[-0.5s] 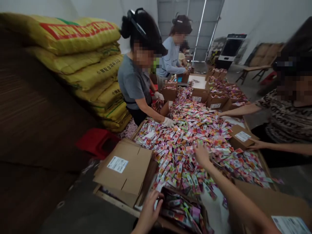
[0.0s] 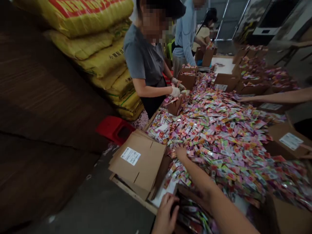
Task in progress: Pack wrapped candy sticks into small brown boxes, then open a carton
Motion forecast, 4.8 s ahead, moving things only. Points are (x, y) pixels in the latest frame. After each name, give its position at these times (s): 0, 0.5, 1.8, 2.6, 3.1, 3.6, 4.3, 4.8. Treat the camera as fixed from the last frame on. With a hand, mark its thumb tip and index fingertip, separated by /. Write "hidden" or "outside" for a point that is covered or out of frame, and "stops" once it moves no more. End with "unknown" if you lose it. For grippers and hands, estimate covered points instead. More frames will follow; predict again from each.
small brown box with white label: (194, 211) (198, 221) (193, 215) (195, 216) (192, 218) (194, 218) (193, 212) (290, 169)
small bunch of wrapped candy sticks: (175, 151) (212, 165) (197, 217) hidden hidden hidden hidden hidden
left hand: (177, 208)/(181, 204) (178, 204)/(177, 190) (184, 208)/(184, 209) (186, 209)/(186, 207) (177, 203)/(179, 199) (182, 207)/(186, 201) (170, 191)/(171, 188) (175, 206)/(171, 195)
right hand: (176, 152)/(174, 149) (209, 170)/(208, 160) (207, 229)/(205, 233) unknown

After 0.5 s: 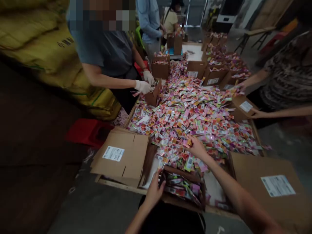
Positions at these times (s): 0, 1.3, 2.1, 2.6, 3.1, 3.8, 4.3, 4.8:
small brown box with white label: (182, 189) (179, 187) (181, 187) (178, 189) (180, 189) (178, 184) (240, 131) (250, 137)
small bunch of wrapped candy sticks: (188, 142) (181, 186) hidden hidden hidden hidden hidden hidden
left hand: (165, 182)/(163, 171) (171, 183)/(171, 184) (172, 183)/(172, 182) (164, 181)/(165, 178) (169, 183)/(171, 177) (155, 173)/(157, 171) (160, 183)/(158, 176) (163, 181)/(162, 175)
right hand: (185, 147)/(185, 139) (189, 191)/(188, 195) unknown

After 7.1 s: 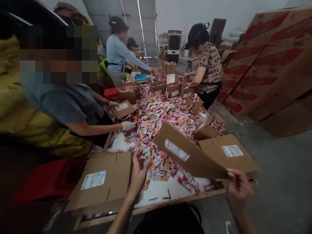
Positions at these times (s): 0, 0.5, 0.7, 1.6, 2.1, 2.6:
small brown box with white label: (191, 155) (176, 174) (177, 180) (171, 187) (166, 185) (168, 184)
left hand: (148, 159)/(142, 149) (155, 172)/(156, 173) (164, 188)/(169, 182) (162, 207)/(164, 184) (156, 186)/(150, 176) (155, 179)/(152, 170)
right hand: (230, 174)/(228, 174) (201, 161)/(205, 159) (197, 159)/(201, 156) unknown

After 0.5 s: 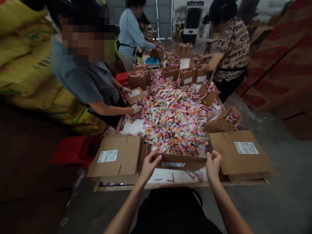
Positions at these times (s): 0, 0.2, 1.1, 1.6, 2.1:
small brown box with white label: (181, 162) (182, 167) (175, 172) (171, 170) (172, 169)
left hand: (162, 158)/(162, 158) (170, 174)/(175, 169) (166, 189)/(169, 169) (161, 169)/(156, 160) (160, 164)/(158, 155)

